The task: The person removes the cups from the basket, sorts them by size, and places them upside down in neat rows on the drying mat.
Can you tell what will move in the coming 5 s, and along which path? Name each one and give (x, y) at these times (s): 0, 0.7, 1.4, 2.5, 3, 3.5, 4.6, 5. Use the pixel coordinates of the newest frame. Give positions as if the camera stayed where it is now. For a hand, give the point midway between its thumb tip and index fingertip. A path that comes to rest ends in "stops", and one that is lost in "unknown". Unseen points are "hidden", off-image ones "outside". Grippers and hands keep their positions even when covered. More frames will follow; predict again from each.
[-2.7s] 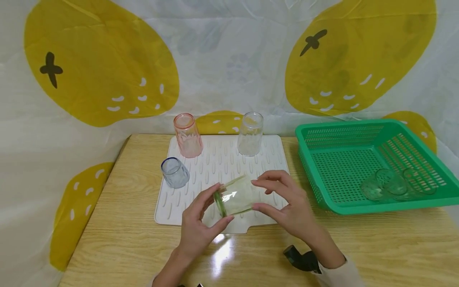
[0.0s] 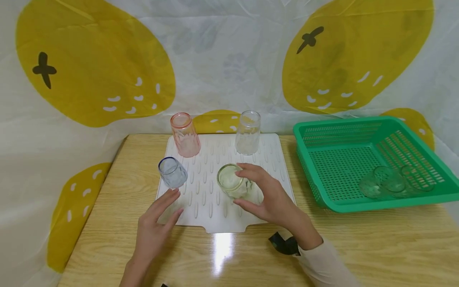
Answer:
small green glass: (234, 182) (223, 171) (209, 166) (206, 170) stops
left hand: (183, 203) (169, 215) unknown
right hand: (240, 188) (231, 177) (215, 172) (211, 172) (211, 172) (211, 171) (213, 170) (219, 169)

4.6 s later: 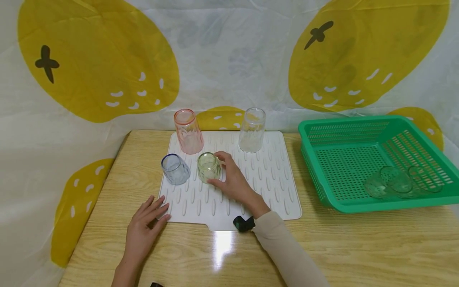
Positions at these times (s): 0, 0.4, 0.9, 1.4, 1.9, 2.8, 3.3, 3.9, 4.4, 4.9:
right hand: (216, 168) (222, 167) (234, 165) (264, 166) (317, 157) (377, 170) (389, 170) (387, 177) (384, 180) (392, 177)

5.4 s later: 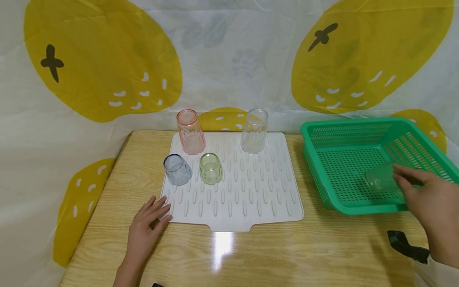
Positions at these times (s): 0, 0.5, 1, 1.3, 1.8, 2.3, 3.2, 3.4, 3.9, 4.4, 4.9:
small green glass: (384, 177) (379, 163) (364, 158) (353, 158) (325, 163) (295, 171) (245, 195) (244, 198) stops
left hand: (173, 213) (174, 214) (174, 213) (176, 213) (188, 207) (210, 212) (235, 204) stops
right hand: (406, 171) (406, 162) (391, 162) (379, 163) (349, 170) (318, 179) (272, 208) (270, 213) (269, 213) (264, 207) (261, 206)

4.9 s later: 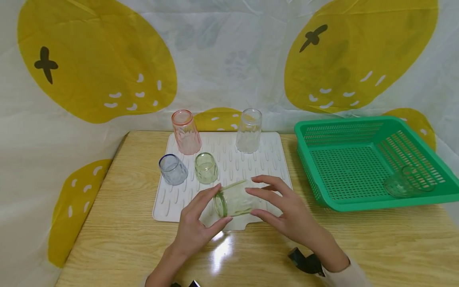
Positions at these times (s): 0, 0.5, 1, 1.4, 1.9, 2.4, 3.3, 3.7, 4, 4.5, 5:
small green glass: (235, 199) (237, 206) (238, 207) (246, 194) (256, 178) (256, 169) (248, 164) (245, 165) stops
left hand: (230, 203) (235, 207) (236, 206) (210, 200) (178, 198) (170, 208) (170, 211) unknown
right hand: (254, 204) (242, 218) (241, 220) (247, 204) (260, 185) (262, 175) (255, 169) (251, 169) stops

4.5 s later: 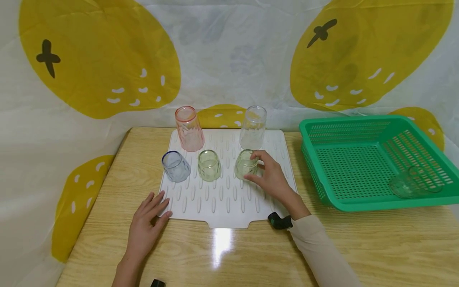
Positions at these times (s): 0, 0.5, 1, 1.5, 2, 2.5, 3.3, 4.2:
right hand: (253, 169) (253, 166) (253, 166) (252, 166) (253, 166) (254, 167) (254, 168) (291, 161)

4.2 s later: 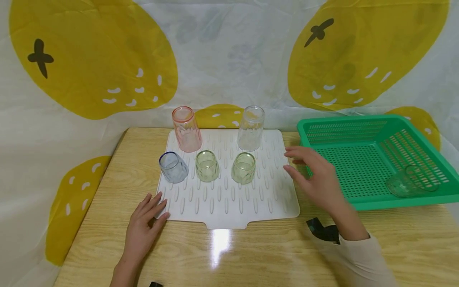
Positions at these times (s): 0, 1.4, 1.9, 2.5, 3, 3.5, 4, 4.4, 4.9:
clear drinking glass: (412, 181) (412, 181) (412, 181) (412, 181) (407, 183) (402, 182) (399, 182) (396, 180) (395, 170)
right hand: (289, 162) (397, 164) (407, 167) (415, 167) (412, 169) (402, 172) (408, 175) (409, 168) (415, 158)

